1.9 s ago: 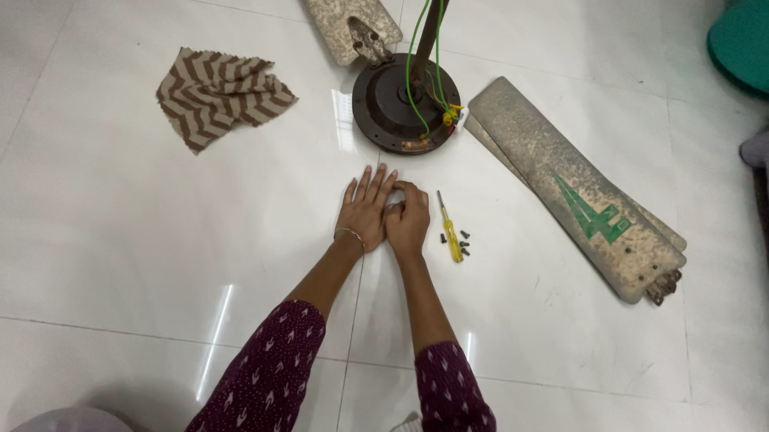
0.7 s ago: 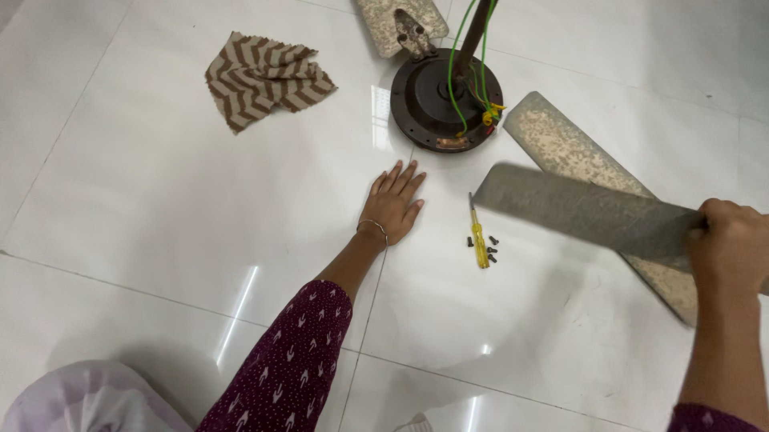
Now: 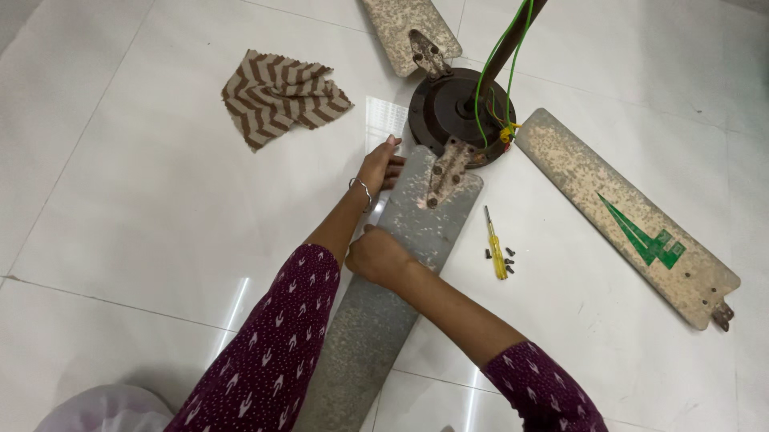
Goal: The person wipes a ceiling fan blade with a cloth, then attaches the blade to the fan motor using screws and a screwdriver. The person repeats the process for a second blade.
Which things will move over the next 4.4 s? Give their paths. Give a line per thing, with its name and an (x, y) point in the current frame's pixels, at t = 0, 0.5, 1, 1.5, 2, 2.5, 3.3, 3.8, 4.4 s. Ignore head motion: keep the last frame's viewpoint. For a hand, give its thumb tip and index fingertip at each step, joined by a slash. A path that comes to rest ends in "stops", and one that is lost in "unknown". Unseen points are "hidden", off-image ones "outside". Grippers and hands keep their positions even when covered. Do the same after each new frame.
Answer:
left hand: (391, 138)/(400, 141) (420, 162)/(416, 149) (423, 173)/(419, 162) (428, 171)/(419, 161) (425, 165)/(422, 159) (421, 168)/(421, 162) (420, 166)/(418, 161) (417, 160)/(412, 158) (387, 200)/(385, 172)
right hand: (367, 263)/(373, 267) (471, 196)/(482, 187) (481, 156)/(470, 160) (486, 151)/(474, 158) (481, 148)/(470, 155) (481, 148)/(472, 156) (481, 146)/(469, 153) (513, 206)/(511, 196) (524, 235)/(524, 234)

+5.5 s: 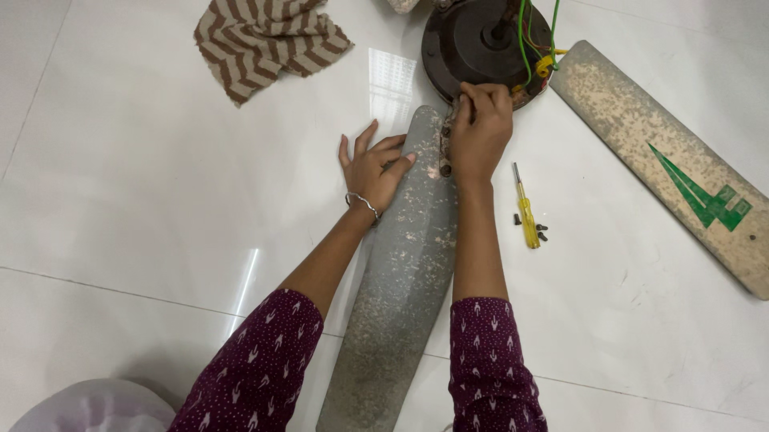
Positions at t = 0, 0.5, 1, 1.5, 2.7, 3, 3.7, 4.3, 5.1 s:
left hand: (415, 158)/(410, 166) (412, 154)/(411, 163) (412, 158)/(410, 165) (413, 159)/(411, 167) (415, 162)/(410, 164) (414, 163)/(408, 165) (419, 162)/(403, 183) stops
right hand: (466, 98)/(465, 86) (462, 98)/(463, 78) (467, 98)/(465, 88) (470, 97)/(470, 88) (457, 98)/(459, 87) (465, 99)/(465, 87) (448, 92)/(470, 94) (455, 96)/(470, 97) (458, 99)/(475, 90)

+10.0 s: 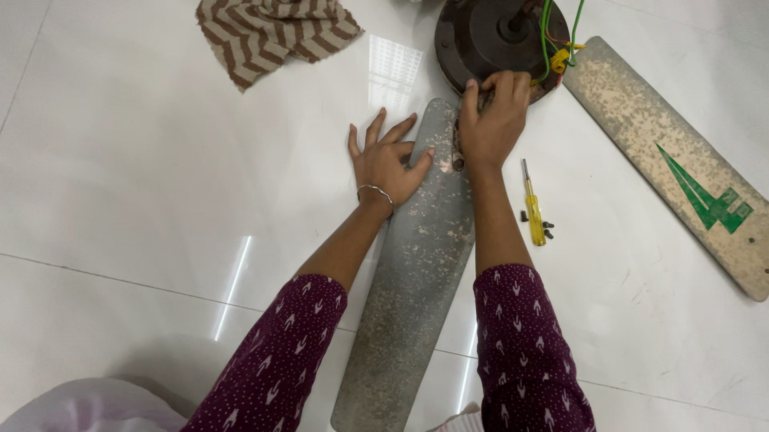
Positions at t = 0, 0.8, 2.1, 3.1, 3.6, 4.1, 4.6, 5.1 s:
small dark screw: (524, 216) (524, 216) hidden hidden hidden (510, 106) (506, 103) (502, 99)
left hand: (431, 153)/(415, 172) (408, 194)/(407, 162) (406, 197)/(405, 166) (407, 204)/(399, 181) (412, 222)/(399, 188) (405, 195)/(404, 167) (407, 196)/(405, 168) unknown
right hand: (472, 82)/(485, 88) (477, 79)/(488, 93) (513, 223)/(515, 217) (513, 225)/(517, 223) (510, 230)/(512, 222) (515, 112)/(517, 97) (514, 108)/(504, 94) (513, 105)/(500, 91)

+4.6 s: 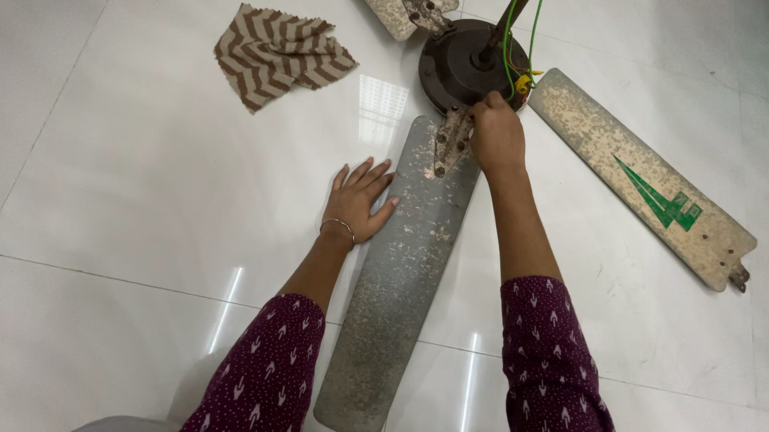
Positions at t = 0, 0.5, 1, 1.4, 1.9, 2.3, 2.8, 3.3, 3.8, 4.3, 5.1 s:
right hand: (482, 124)/(473, 113) (480, 121)/(468, 110) (472, 118)/(470, 109) (472, 114)/(476, 108) (474, 114)/(472, 107) (476, 114)/(477, 101) (470, 109)/(479, 104) (470, 103)/(479, 114) (472, 110)/(478, 114) stops

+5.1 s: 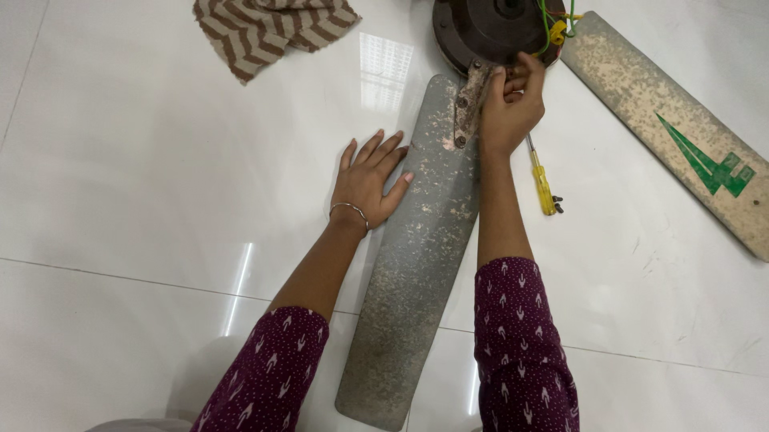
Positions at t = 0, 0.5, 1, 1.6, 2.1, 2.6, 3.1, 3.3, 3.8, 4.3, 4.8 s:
right hand: (501, 70)/(511, 67) (497, 67)/(508, 76) (497, 71)/(503, 78) (498, 71)/(508, 77) (494, 69)/(506, 89) (497, 71)/(504, 80) (496, 72)/(507, 81) (496, 69)/(506, 85) (501, 72)/(506, 67) (498, 70)/(502, 76) (497, 69)/(502, 83)

